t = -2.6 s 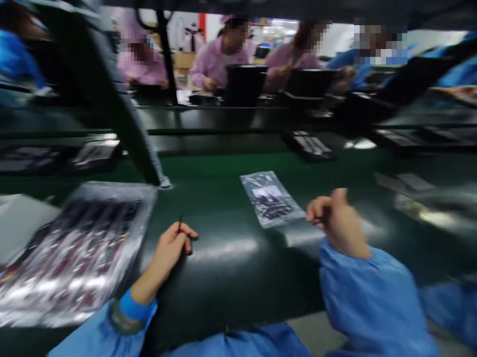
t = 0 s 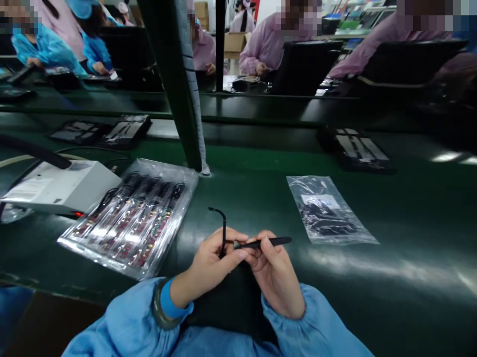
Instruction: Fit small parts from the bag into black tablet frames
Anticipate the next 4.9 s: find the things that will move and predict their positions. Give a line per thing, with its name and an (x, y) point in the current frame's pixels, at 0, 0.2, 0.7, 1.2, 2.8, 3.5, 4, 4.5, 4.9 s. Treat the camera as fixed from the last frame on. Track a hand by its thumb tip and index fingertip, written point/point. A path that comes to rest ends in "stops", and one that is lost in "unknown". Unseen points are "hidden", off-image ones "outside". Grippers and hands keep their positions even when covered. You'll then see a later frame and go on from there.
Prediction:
black tweezers: (263, 243) (261, 243) (260, 244) (254, 246) (227, 263) outside outside (183, 244) (243, 227)
thin black flex cable: (224, 226) (225, 237) (226, 239) (236, 262) (203, 212) (205, 228) (209, 226) (205, 222) (202, 218)
left hand: (244, 252)/(246, 241) (245, 252)/(247, 245) (242, 249)/(246, 243) (244, 254)/(250, 246) (217, 222)/(224, 218) (223, 231)/(216, 238) (225, 231)/(221, 233) (215, 219)/(221, 223) (221, 224)/(226, 221)
right hand: (264, 239)/(259, 242) (263, 240)/(259, 240) (261, 240)/(257, 240) (260, 240)/(256, 239) (226, 264)/(225, 257) outside outside (177, 237)/(180, 232) (246, 223)/(243, 222)

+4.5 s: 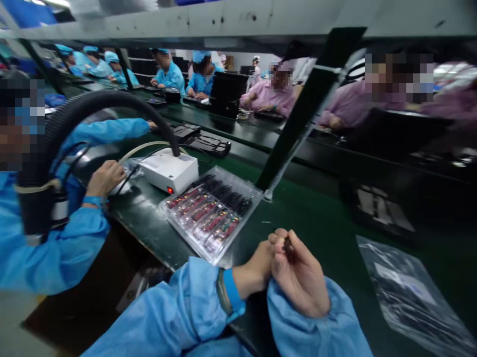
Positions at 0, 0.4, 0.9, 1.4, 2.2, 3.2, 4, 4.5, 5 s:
black tweezers: (288, 245) (323, 260) (331, 263) (333, 264) (362, 268) outside outside (411, 304) (372, 298)
black tablet frame: (380, 208) (380, 208) (380, 208) (380, 208) (380, 208) hidden hidden (405, 348) (379, 320)
left hand: (292, 238)/(291, 245) (309, 245)/(303, 245) (306, 250)/(301, 256) (307, 250)/(301, 257) (306, 248)/(297, 252) unknown
right hand: (287, 236)/(281, 234) (328, 257)/(322, 254) (333, 256)/(327, 256) (334, 257)/(328, 257) (368, 261)/(360, 263) outside outside (389, 287)/(374, 292) (344, 283)/(339, 291)

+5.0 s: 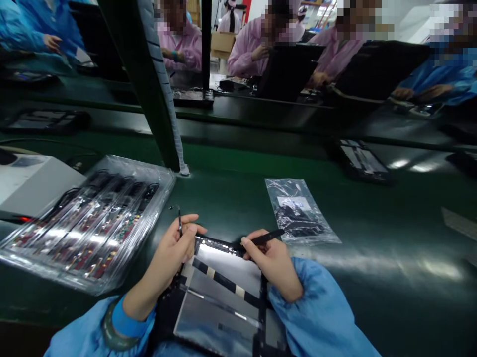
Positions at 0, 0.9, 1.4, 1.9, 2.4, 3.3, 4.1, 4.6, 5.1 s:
black tweezers: (262, 239) (226, 268) (263, 268) (290, 281) (233, 280) (249, 299) (250, 296) (250, 298) (247, 317)
thin black flex cable: (180, 220) (209, 246) (230, 277) hidden hidden (243, 264) stops
black tablet frame: (220, 300) hidden hidden (222, 321) (215, 306) (229, 301) (234, 296) (234, 301) (233, 293)
left hand: (199, 223)/(196, 218) (205, 252)/(208, 249) (184, 247)/(185, 252) (135, 241)/(141, 232) (224, 263)/(228, 261) (220, 260)/(237, 261) stops
right hand: (241, 239)/(244, 243) (217, 251)/(213, 254) (242, 258)/(242, 266) (272, 269)/(263, 257) (251, 273)/(236, 255) (264, 287)/(249, 271) (263, 282)/(250, 269) (264, 284)/(251, 270) (260, 292)/(248, 273)

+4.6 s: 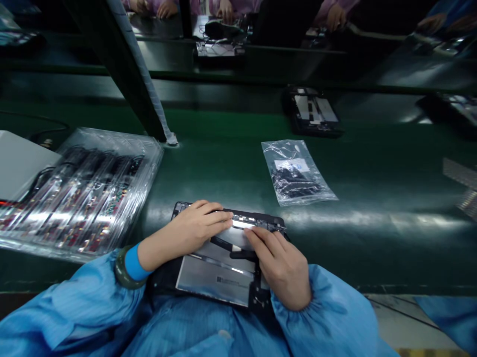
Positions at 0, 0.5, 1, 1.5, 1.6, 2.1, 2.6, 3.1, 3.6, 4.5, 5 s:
black tweezers: (246, 255) (243, 270) (248, 258) (248, 258) (248, 258) (247, 258) (247, 258) (250, 261) (290, 272) (258, 227) (261, 227)
right hand: (259, 242)/(246, 231) (255, 249)/(244, 234) (260, 242)/(247, 229) (258, 242)/(247, 230) (258, 241)/(247, 230) (257, 241)/(248, 230) (257, 241)/(246, 229) (267, 246)/(253, 232) (282, 252)/(279, 238) (256, 230)/(262, 233) (260, 234)/(265, 232)

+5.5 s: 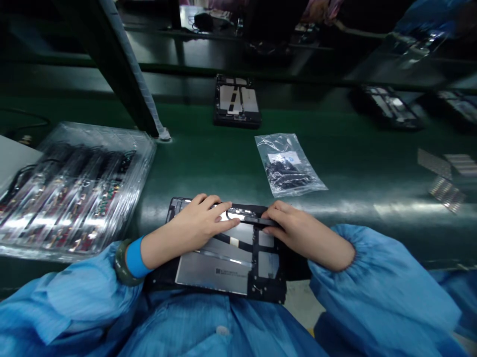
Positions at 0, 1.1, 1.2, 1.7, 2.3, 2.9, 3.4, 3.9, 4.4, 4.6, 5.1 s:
black tweezers: (259, 221) (250, 246) (250, 245) (257, 249) (255, 247) (309, 258) (300, 240) (302, 244) (301, 243) (301, 242) (306, 226)
thin black flex cable: (234, 219) (238, 221) (239, 220) (243, 221) (244, 221) (240, 208) (234, 200) (235, 203) (235, 204) (236, 205) (231, 207)
black tablet frame: (219, 249) (221, 248) (222, 247) (222, 246) (222, 247) (228, 245) (231, 244) (226, 247) (228, 247) (230, 247) (218, 246)
left hand: (215, 222)/(237, 220) (221, 226)/(241, 220) (221, 225)/(241, 220) (222, 227)/(242, 220) (219, 223)/(240, 220) (224, 196)/(216, 198) (224, 187)/(205, 199) (224, 189)/(207, 200) (223, 190)/(208, 200) (224, 188)/(208, 202) (216, 186)/(204, 204)
right hand: (268, 227)/(261, 220) (267, 237)/(254, 227) (265, 239)/(251, 228) (270, 234)/(256, 224) (271, 232)/(255, 223) (292, 245)/(280, 242) (281, 244)/(272, 244) (282, 250)/(277, 251) (278, 252)/(275, 250) (278, 252)/(277, 250) (288, 220)/(283, 217)

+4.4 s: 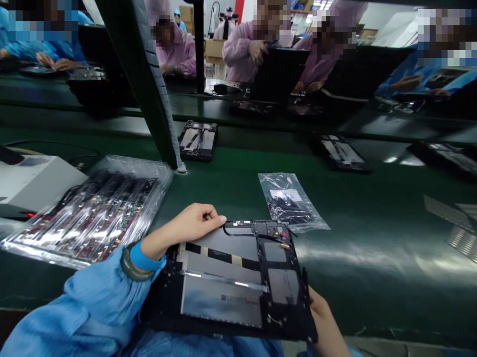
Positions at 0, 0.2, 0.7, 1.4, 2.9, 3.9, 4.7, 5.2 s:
black tweezers: (306, 285) (305, 283) (309, 266) (248, 254) (231, 258) (241, 259) (262, 252) (248, 238)
thin black flex cable: (238, 234) (239, 235) (234, 237) (234, 237) (229, 236) (231, 236) (236, 237) (230, 236)
black tablet frame: (230, 278) (231, 278) (220, 275) (217, 271) (216, 269) (216, 268) (219, 271) (219, 272)
left hand: (228, 218)/(214, 227) (229, 217)/(214, 228) (222, 214)/(210, 231) (212, 240)/(226, 235) (211, 238)/(227, 235) (212, 239)/(229, 235) stops
right hand: (281, 292)/(279, 291) (280, 291)/(280, 292) (290, 256)/(286, 254) (263, 248)/(251, 243) (243, 246)/(234, 238) (248, 245)/(238, 237) (263, 248)/(260, 235) (246, 240)/(255, 239)

